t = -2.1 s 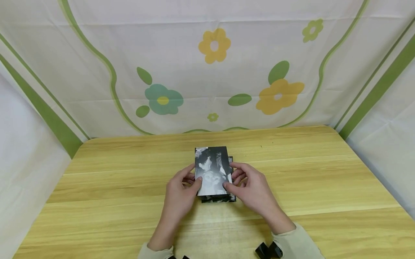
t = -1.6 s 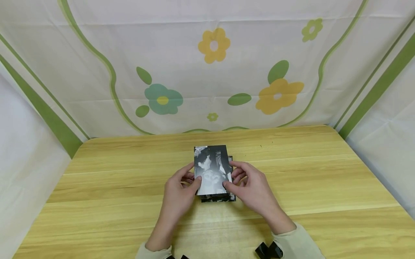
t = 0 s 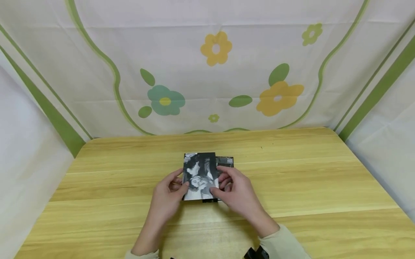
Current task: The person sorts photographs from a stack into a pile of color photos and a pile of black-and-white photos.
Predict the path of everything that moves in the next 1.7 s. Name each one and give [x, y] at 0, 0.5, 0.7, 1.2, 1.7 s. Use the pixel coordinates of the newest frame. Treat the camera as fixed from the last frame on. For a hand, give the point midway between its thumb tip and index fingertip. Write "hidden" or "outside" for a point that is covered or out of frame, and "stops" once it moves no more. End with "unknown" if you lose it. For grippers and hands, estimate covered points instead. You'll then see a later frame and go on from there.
black-and-white photo of a couple: [200, 176] [160, 185] [157, 185] [159, 188] [160, 188]
left hand: [184, 177] [144, 187] [139, 188] [142, 191] [149, 182]
right hand: [212, 180] [173, 189] [168, 190] [169, 196] [187, 196]

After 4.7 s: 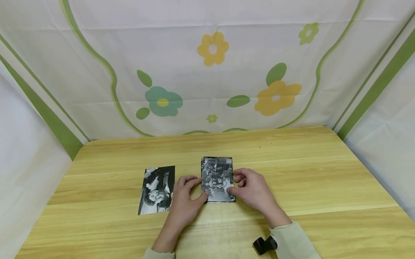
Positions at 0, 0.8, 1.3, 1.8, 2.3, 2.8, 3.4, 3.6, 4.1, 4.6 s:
black-and-white photo of a crowd: [217, 179] [218, 179] [218, 178] [217, 174] [215, 168] [214, 169] [214, 169] [214, 169] [213, 169] [212, 172]
left hand: [205, 188] [206, 187] [206, 188] [203, 184] [198, 177] [196, 176] stops
right hand: [231, 182] [231, 182] [231, 181] [229, 176] [230, 168] [229, 169] [229, 169] [229, 170] [228, 171] [226, 173]

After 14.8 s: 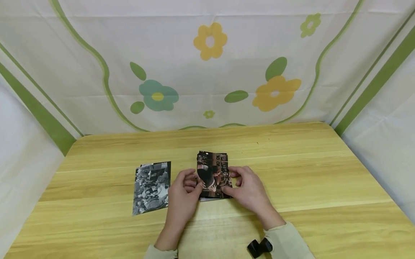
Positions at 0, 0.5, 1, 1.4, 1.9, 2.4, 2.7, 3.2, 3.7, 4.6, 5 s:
warm brown color photo: [214, 175] [213, 170] [215, 162] [215, 163] [254, 166] [282, 170] [280, 177] stops
left hand: [199, 179] [198, 177] [197, 172] [199, 172] [241, 178] [270, 178] [270, 183] [270, 186] [270, 185] [185, 175] [177, 176]
right hand: [225, 180] [227, 174] [230, 164] [231, 165] [270, 166] [297, 174] [295, 179] [294, 180] [293, 179] [246, 169] [242, 170]

